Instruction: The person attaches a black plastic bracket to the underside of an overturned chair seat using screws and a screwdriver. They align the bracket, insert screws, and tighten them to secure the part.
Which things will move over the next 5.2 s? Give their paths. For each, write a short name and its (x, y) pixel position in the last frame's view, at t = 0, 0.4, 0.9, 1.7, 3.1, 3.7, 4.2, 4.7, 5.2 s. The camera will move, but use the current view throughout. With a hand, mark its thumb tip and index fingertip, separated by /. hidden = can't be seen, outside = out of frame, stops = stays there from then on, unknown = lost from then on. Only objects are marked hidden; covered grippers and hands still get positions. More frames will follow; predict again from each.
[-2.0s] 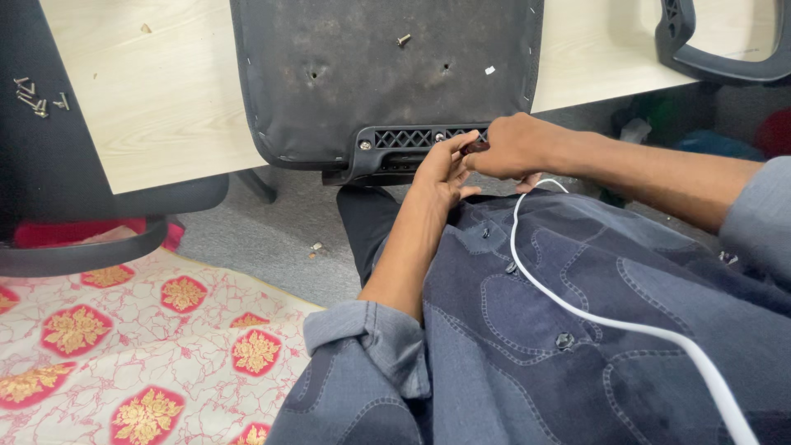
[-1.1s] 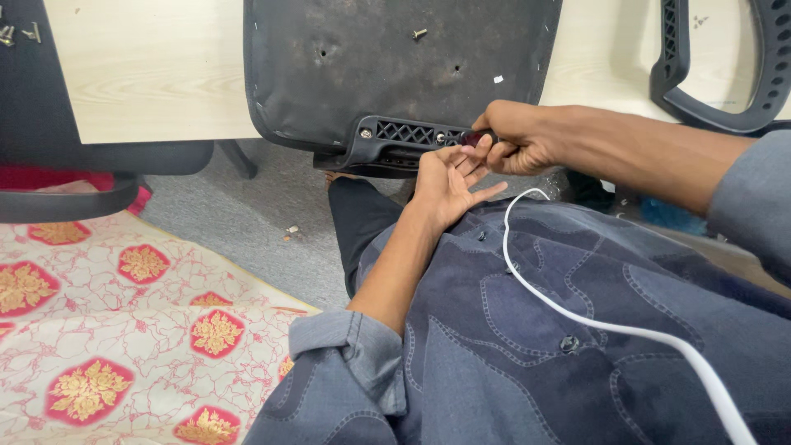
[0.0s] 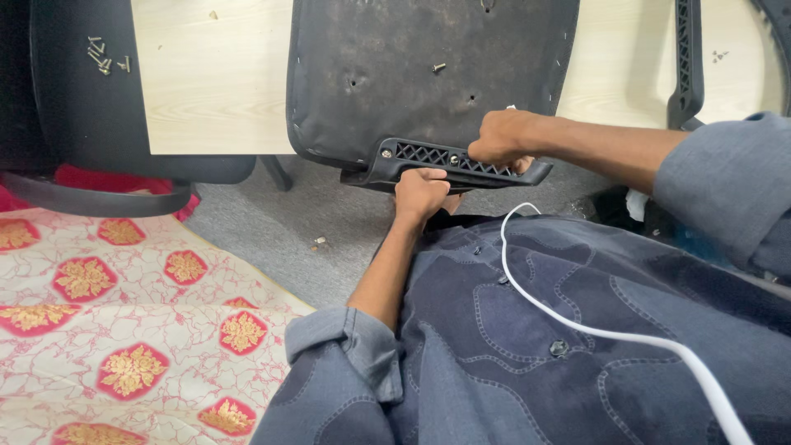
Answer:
screwdriver with dark red handle and white cap: (477, 148) (476, 147) (490, 145) (475, 160) hidden (470, 179) (482, 181) hidden hidden
left hand: (446, 184)/(442, 171) (490, 161)/(482, 140) (507, 160)/(499, 143) (484, 139)/(481, 153) (467, 187)/(476, 174) (474, 168)/(466, 175) (471, 186)/(483, 177) (492, 175)/(462, 168) (483, 174)/(481, 184)
right hand: (491, 154)/(509, 166) (482, 163)/(509, 172) (523, 151)/(519, 124) (540, 171)/(531, 173) (538, 153)/(529, 157) (539, 154)/(529, 156) (541, 154)/(530, 157) stops

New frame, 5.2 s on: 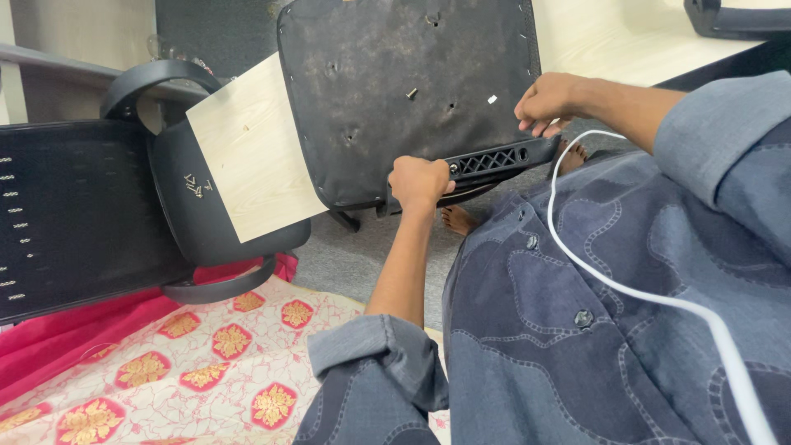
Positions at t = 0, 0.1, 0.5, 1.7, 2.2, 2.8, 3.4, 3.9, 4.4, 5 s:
left hand: (436, 168)/(440, 177) (443, 171)/(444, 175) (436, 189)/(442, 178) (450, 180)/(448, 170) (445, 164)/(437, 170) (448, 165)/(436, 166) (454, 183)/(447, 165) (429, 162)/(434, 168) (430, 181)/(433, 164) (428, 187)/(416, 159)

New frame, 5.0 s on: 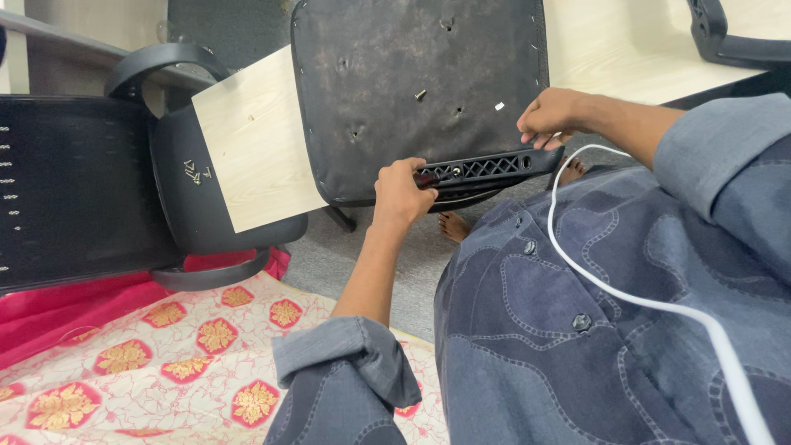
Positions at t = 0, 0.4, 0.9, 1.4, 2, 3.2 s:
screwdriver with dark red handle and white cap: (423, 178) (439, 178) (446, 173) (454, 167) (423, 158) (440, 176)
left hand: (429, 188)/(420, 160) (429, 154)/(434, 169) (455, 191)/(455, 178) (452, 177)/(450, 159) (430, 153)/(418, 149) (450, 179)/(434, 164)
right hand: (525, 127)/(520, 131) (526, 127)/(522, 131) (530, 126)/(525, 131) (476, 174)/(447, 157) (444, 164)/(428, 154) (457, 183)/(444, 164)

